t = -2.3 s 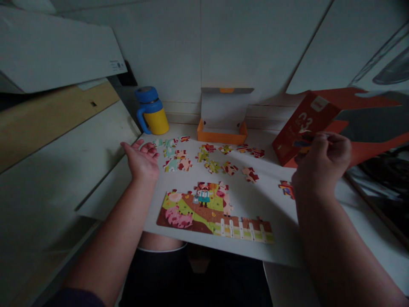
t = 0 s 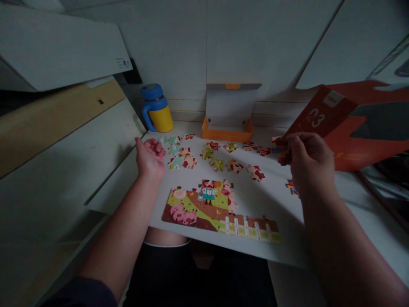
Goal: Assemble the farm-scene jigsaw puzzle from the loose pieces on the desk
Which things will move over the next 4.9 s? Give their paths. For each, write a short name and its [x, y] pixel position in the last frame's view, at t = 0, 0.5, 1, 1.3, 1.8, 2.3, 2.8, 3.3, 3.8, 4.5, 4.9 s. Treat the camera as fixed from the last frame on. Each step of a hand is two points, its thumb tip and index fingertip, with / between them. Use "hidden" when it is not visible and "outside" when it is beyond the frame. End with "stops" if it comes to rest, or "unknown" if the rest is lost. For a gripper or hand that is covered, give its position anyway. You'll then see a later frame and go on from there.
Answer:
red and purple puzzle piece: [281, 150] [277, 151] [273, 152] [274, 152] [268, 154] [267, 155] [267, 155] [266, 156] [265, 156] [254, 160] [252, 162]
mint green puzzle piece with red edge: [175, 140] [175, 140] [178, 140] [177, 138] [195, 141] hidden hidden hidden hidden [198, 143] [198, 143]
red hat and barn window puzzle piece: [213, 146] [213, 146] [213, 146] [213, 146] [213, 146] [213, 146] [213, 146] [214, 146] [214, 143] [213, 164] [208, 154]
left hand: [135, 136]/[154, 143] [174, 141]/[175, 143] [182, 141]/[175, 141] [183, 143]/[178, 138] [192, 144]/[189, 137] [208, 147]/[212, 145] [211, 152]/[217, 147] [210, 152]/[212, 145] [216, 145]/[211, 144] [213, 169]/[217, 161] [210, 157]/[207, 151]
right hand: [291, 138]/[288, 140] [285, 139]/[284, 141] [280, 140]/[279, 143] [280, 141]/[280, 143] [274, 144]/[274, 147] [273, 145]/[272, 149] [273, 146]/[272, 149] [271, 147]/[270, 150] [270, 146]/[269, 151] [257, 152]/[257, 154] [255, 153]/[256, 154]

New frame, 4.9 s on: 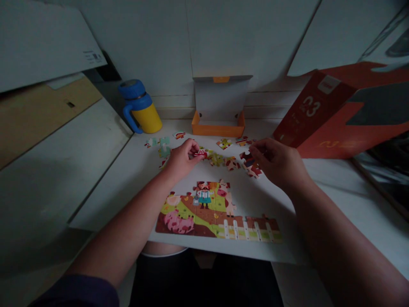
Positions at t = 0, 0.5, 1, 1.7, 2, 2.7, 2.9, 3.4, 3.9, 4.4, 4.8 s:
red and purple puzzle piece: [247, 159] [247, 159] [246, 160] [243, 163] [243, 165] [238, 168] [237, 169] [219, 177] [217, 173] [195, 176] [174, 187]
red hat and barn window puzzle piece: [201, 153] [207, 174] [203, 175] [202, 173] [201, 174] [202, 174] stops
left hand: [203, 157]/[199, 151] [207, 173]/[205, 167] [203, 175]/[203, 168] [209, 180]/[209, 171] [207, 180]/[205, 172] [207, 181]/[206, 172] [206, 172]/[205, 170] [221, 184]/[216, 182] [215, 179]/[207, 174] [192, 182]/[192, 175] [172, 189]/[176, 182]
right hand: [250, 149]/[250, 150] [250, 150]/[250, 151] [250, 151]/[250, 152] [246, 154]/[247, 157] [244, 156]/[245, 159] [239, 157]/[241, 162] [238, 161]/[239, 164] [222, 184]/[218, 176] [224, 174]/[222, 172] [223, 176]/[222, 175] [224, 177]/[224, 178]

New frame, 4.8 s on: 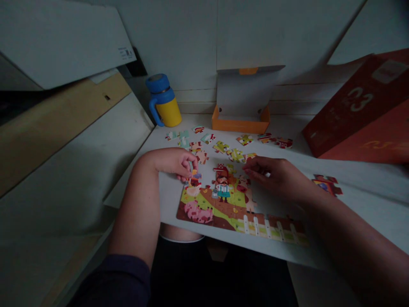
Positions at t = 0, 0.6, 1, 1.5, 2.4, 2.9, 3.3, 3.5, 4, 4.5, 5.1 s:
cow belly puzzle piece: [201, 157] [201, 157] [201, 157] [201, 157] [201, 157] [202, 158] [241, 173] [246, 172] [257, 185] [267, 202] [259, 202]
left hand: [192, 179]/[195, 174] [193, 177]/[194, 175] [193, 174]/[195, 174] [193, 177]/[194, 169] [202, 166]/[203, 152] [206, 162]/[202, 152] [237, 175]/[237, 170] [237, 170]/[238, 159] [216, 153]/[216, 152] stops
right hand: [245, 172]/[244, 173] [244, 174]/[244, 175] [244, 174]/[244, 176] [244, 174]/[244, 176] [256, 163]/[254, 165] [263, 156]/[263, 161] [241, 181]/[242, 172] [245, 172]/[243, 161] [263, 184]/[257, 179] [269, 200]/[262, 200] [264, 203]/[256, 194]

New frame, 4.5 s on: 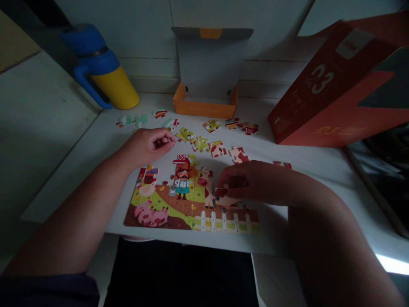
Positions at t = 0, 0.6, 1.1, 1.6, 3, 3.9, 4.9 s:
brown-spotted cow back puzzle piece: [238, 155] [238, 155] [238, 155] [238, 155] [237, 155] [234, 159] [219, 176]
right hand: [227, 196]/[222, 196] [224, 198]/[218, 188] [228, 171]/[230, 168] [216, 201]/[218, 200] [238, 164]/[242, 161] [238, 168]/[237, 154] [226, 179]/[220, 175]

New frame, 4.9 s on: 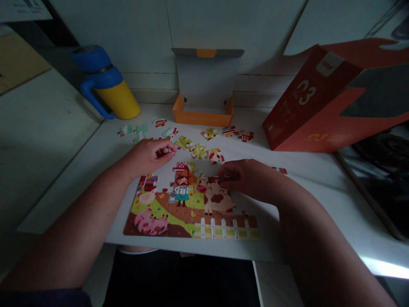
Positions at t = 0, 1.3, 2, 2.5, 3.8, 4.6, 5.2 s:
cow-spotted puzzle piece with green patch: [216, 156] [216, 157] [222, 162] [229, 162] [249, 181] [249, 182] [248, 186]
left hand: [174, 155]/[174, 153] [173, 155]/[174, 154] [174, 155]/[175, 155] [174, 155]/[175, 155] [175, 156]/[175, 156] [175, 156]/[175, 155] [155, 132]/[155, 131]
right hand: [225, 185]/[219, 181] [213, 163]/[221, 151] [221, 162]/[221, 151] [224, 162]/[227, 151] [251, 179]/[252, 176] [247, 182]/[255, 183] [249, 169]/[257, 174]

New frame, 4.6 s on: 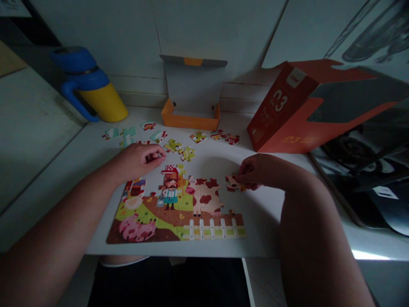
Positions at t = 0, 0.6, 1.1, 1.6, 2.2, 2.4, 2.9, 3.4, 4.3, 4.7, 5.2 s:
cow hind leg puzzle piece: hidden hidden [143, 148] [143, 148] [178, 158] [192, 175] [220, 186] [231, 205] stops
left hand: [164, 159]/[164, 159] [143, 135]/[143, 135] [115, 126]/[116, 131] [146, 154]/[140, 146] [172, 161]/[163, 157] [187, 182]/[176, 174] [175, 167]/[167, 170] [171, 166]/[165, 170] stops
right hand: [234, 182]/[241, 183] [236, 170]/[243, 175] [234, 156]/[241, 163] [232, 156]/[238, 163] [204, 167]/[206, 163] [195, 173]/[195, 170] [221, 181]/[219, 182] [236, 202]/[236, 200] [231, 199]/[234, 190] [227, 206]/[230, 195] [233, 190]/[237, 177]

